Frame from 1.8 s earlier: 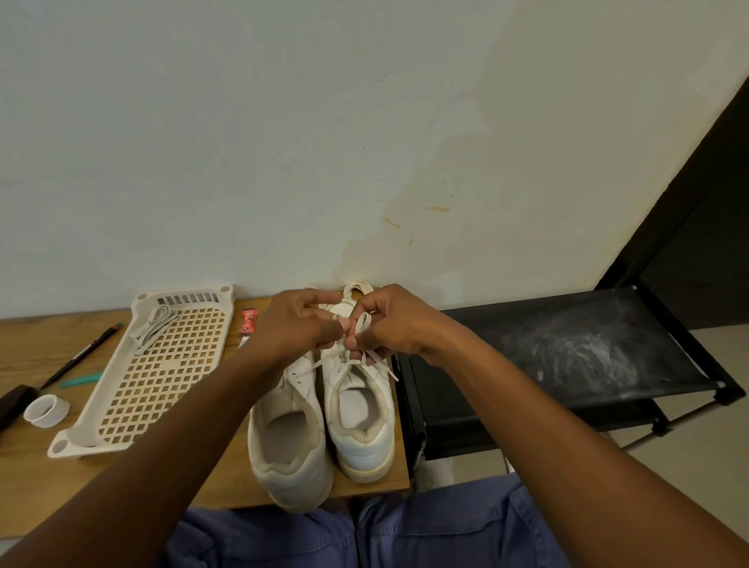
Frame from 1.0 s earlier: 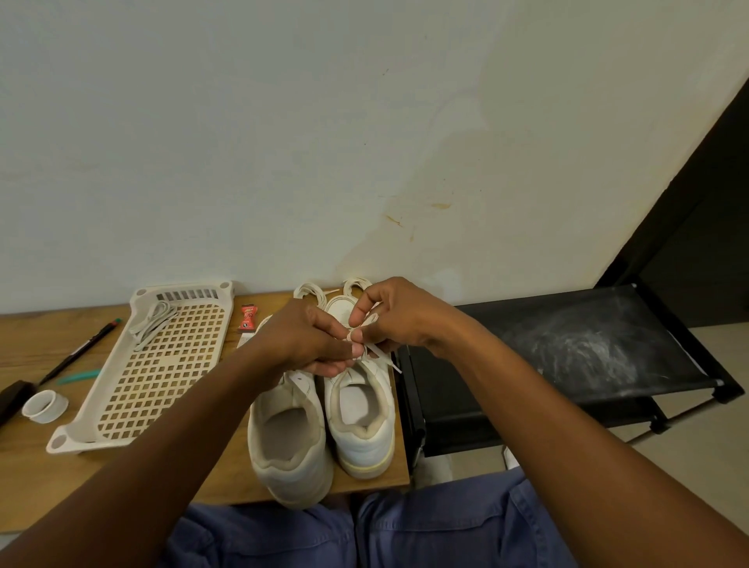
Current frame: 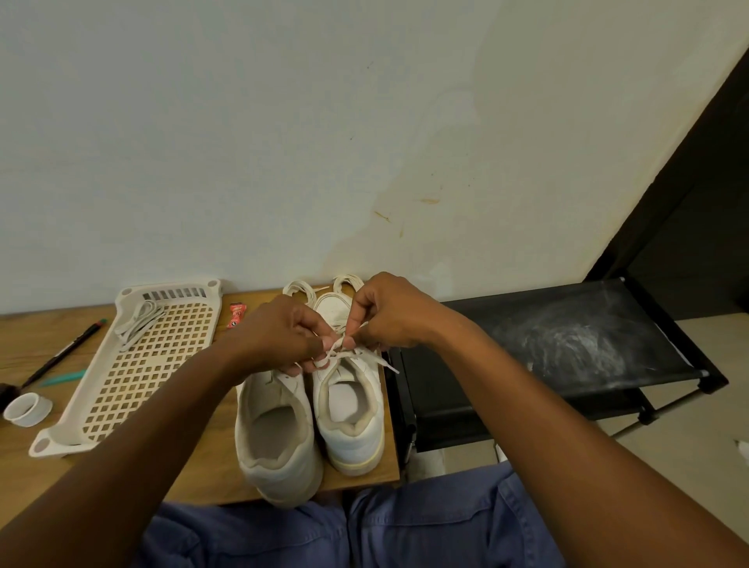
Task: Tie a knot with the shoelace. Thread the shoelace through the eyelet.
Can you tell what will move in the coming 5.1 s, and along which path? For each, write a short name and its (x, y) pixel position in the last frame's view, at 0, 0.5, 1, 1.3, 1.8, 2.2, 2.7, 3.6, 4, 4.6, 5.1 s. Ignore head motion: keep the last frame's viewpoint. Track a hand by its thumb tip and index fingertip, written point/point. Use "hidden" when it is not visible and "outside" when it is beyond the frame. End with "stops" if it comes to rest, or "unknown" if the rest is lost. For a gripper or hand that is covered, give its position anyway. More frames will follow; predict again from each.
white shoelace: (342, 348) (339, 352) (325, 351) stops
white shoelace: (139, 323) (139, 323) (124, 323) (115, 323) (103, 323) (128, 232) (206, 282) (171, 373) (176, 365) (174, 373) (181, 359)
left hand: (327, 342)/(333, 342) (298, 348)/(305, 352) (213, 312)/(208, 317) (161, 331)/(142, 309) (138, 321)/(141, 306) (176, 249)/(176, 234) (225, 282)/(241, 270) (223, 270)/(233, 306) (231, 275)/(241, 277) (232, 287)/(239, 262) (240, 288)/(247, 274)
right hand: (347, 344)/(352, 339) (372, 353)/(382, 354) (286, 314)/(282, 314) (186, 331)/(180, 323) (176, 343)/(178, 331) (218, 278)/(224, 252) (246, 293)/(275, 253) (234, 331)/(224, 319) (237, 339)/(227, 329) (233, 347)/(222, 346) (253, 278)/(249, 270)

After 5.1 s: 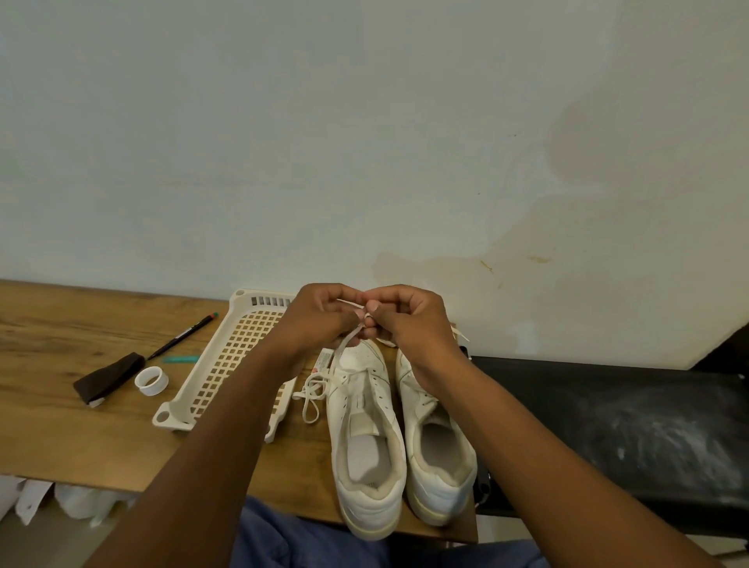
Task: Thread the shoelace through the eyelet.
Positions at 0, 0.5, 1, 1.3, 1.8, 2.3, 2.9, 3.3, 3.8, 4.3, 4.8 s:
white shoelace: (323, 375) (314, 386) (318, 420) (318, 426) (318, 424) (318, 409) (318, 399) (379, 357) (384, 352) (327, 399) (343, 350)
left hand: (361, 314)/(368, 303) (346, 351)/(346, 352) (358, 365)/(367, 362) (353, 372)/(352, 373) (362, 371)/(353, 375) (372, 367)/(380, 356) (369, 373)/(378, 359) (371, 373)/(377, 359) (356, 368)/(354, 345) (346, 360)/(339, 365) (328, 272)/(320, 298)
right hand: (373, 308)/(370, 300) (376, 341)/(382, 347) (381, 368)/(384, 368) (392, 370)/(384, 372) (388, 370)/(381, 373) (377, 362)/(384, 371) (384, 361)/(392, 359) (393, 286)/(404, 292) (421, 285)/(417, 301) (368, 353)/(361, 332) (380, 339)/(386, 357)

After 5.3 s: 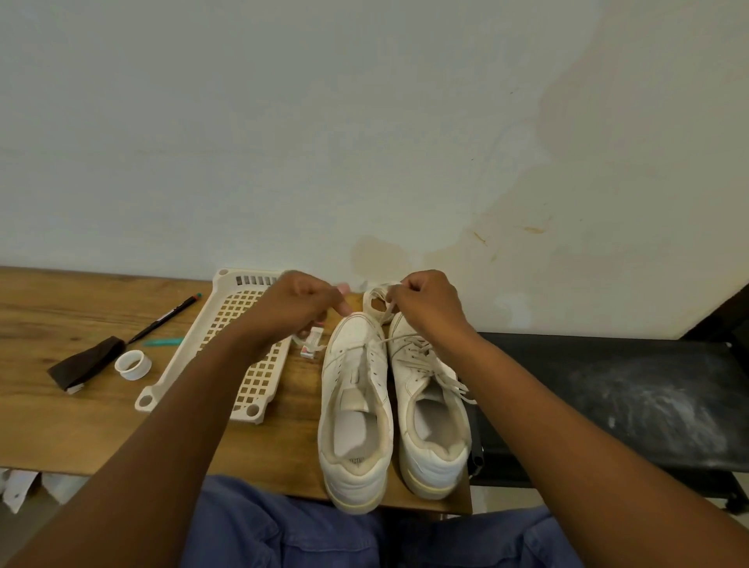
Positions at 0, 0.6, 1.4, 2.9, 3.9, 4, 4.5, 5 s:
white shoelace: (345, 334) (349, 333) (348, 326) (336, 351) (340, 356) (334, 346) (339, 343) (328, 318)
left hand: (340, 276)/(337, 302) (326, 254)/(320, 293) (360, 298)/(344, 334) (322, 359)/(335, 355) (336, 357)/(319, 370) (334, 328)/(329, 343) (342, 347)/(324, 354) (329, 276)/(316, 312)
right hand: (397, 296)/(398, 306) (373, 285)/(369, 301) (357, 319)/(355, 324) (354, 356)/(349, 356) (337, 363)/(358, 324) (337, 364)/(357, 320) (338, 365)/(357, 317) (337, 352)/(356, 315)

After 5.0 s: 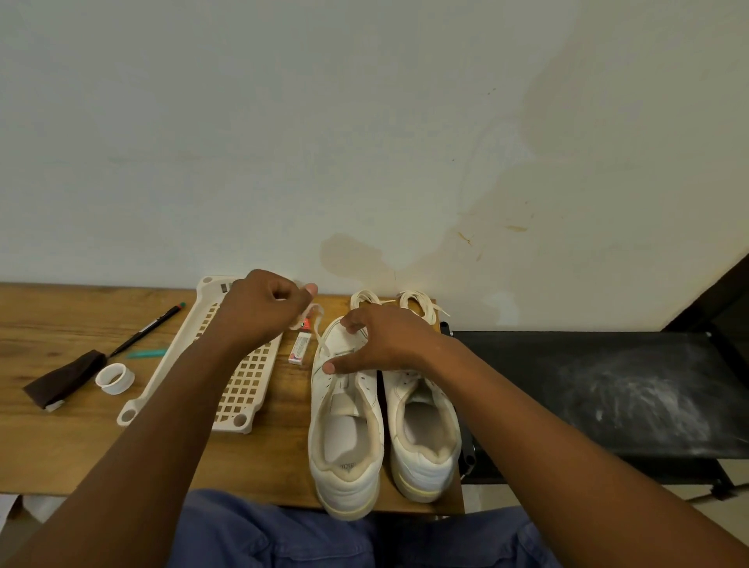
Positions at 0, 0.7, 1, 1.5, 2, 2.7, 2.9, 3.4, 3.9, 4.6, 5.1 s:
white shoelace: (314, 323) (324, 304) (338, 296) (341, 296) (348, 266) (340, 135) (331, 120) (316, 74) (323, 157) (330, 292) (364, 352)
left hand: (313, 281)/(302, 318) (322, 258)/(323, 246) (328, 257)/(330, 243) (334, 254)/(332, 231) (364, 318)/(357, 282) (365, 351)/(345, 327) (368, 351)/(346, 326) (377, 355)/(335, 324) (372, 300)/(354, 276) (275, 332)/(280, 348) (314, 344)/(317, 337)
right hand: (324, 357)/(343, 319) (349, 250)/(338, 242) (343, 253)/(342, 244) (345, 249)/(342, 247) (348, 207)/(343, 206) outside outside outside outside (440, 242)/(437, 238) (470, 214)/(463, 211)

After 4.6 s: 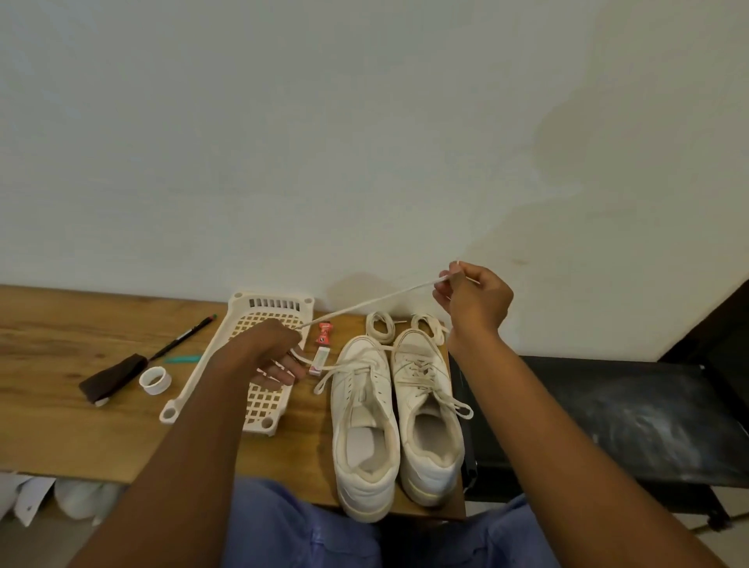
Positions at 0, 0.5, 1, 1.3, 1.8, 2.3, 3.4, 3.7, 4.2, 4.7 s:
white shoelace: (351, 312) (379, 366) (352, 362) (350, 366) (373, 373) (351, 376) (336, 359) (326, 352) (332, 369) (311, 323)
left hand: (301, 345)/(304, 359) (336, 357)/(338, 351) (347, 387)/(342, 378) (336, 388)/(341, 378) (336, 386)/(341, 379) (337, 385)/(341, 381) (312, 335)/(321, 332) (279, 261)/(278, 262) (327, 359)/(321, 369) (252, 256)/(247, 270)
right hand: (449, 273)/(446, 269) (475, 250)/(470, 247) (349, 362)/(346, 365) (352, 361)/(349, 365) (376, 361)/(371, 366) (363, 374)/(362, 377) (378, 363)/(360, 346) (405, 350)/(381, 333) (376, 324)/(377, 330) (387, 344)/(376, 339)

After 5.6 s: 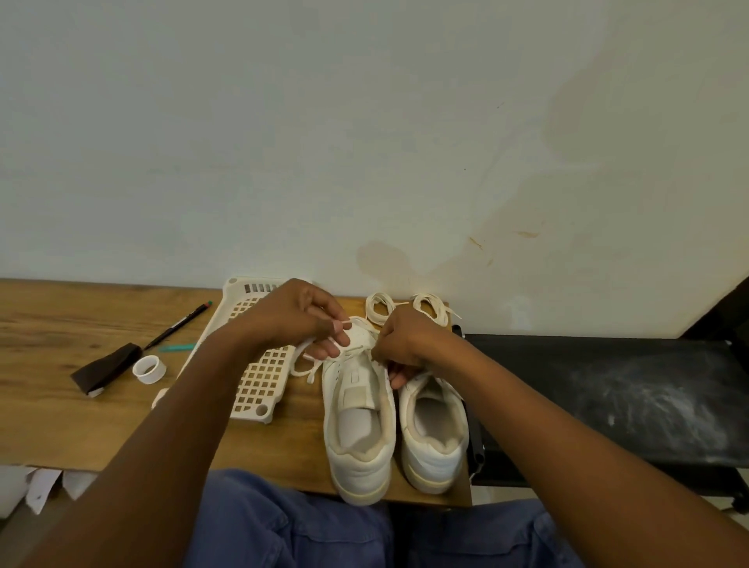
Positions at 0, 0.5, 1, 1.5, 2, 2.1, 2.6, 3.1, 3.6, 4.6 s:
white shoelace: (314, 354) (340, 367) (351, 360) (363, 333) (354, 331) (374, 328) (394, 305) (392, 287) (415, 261) (362, 372)
white sneaker: (358, 411) (358, 411) (358, 411) (358, 411) (358, 411) (358, 411) (358, 411) (354, 414) (355, 411) (346, 421)
left hand: (342, 329)/(346, 325) (364, 366)/(360, 363) (362, 361)/(359, 365) (317, 305)/(325, 301) (337, 319)/(351, 305) (341, 327)/(353, 313) (348, 331)/(354, 325) (368, 349)/(375, 335) (363, 358)/(341, 360) (322, 373)/(327, 378)
right hand: (384, 358)/(385, 360) (389, 361)/(384, 358) (383, 360)/(379, 361) (411, 277)/(408, 278) (380, 290)/(399, 309) (396, 232)/(413, 266) (486, 151)/(476, 192) (501, 104)/(501, 144) outside/(483, 74) (351, 355)/(338, 348)

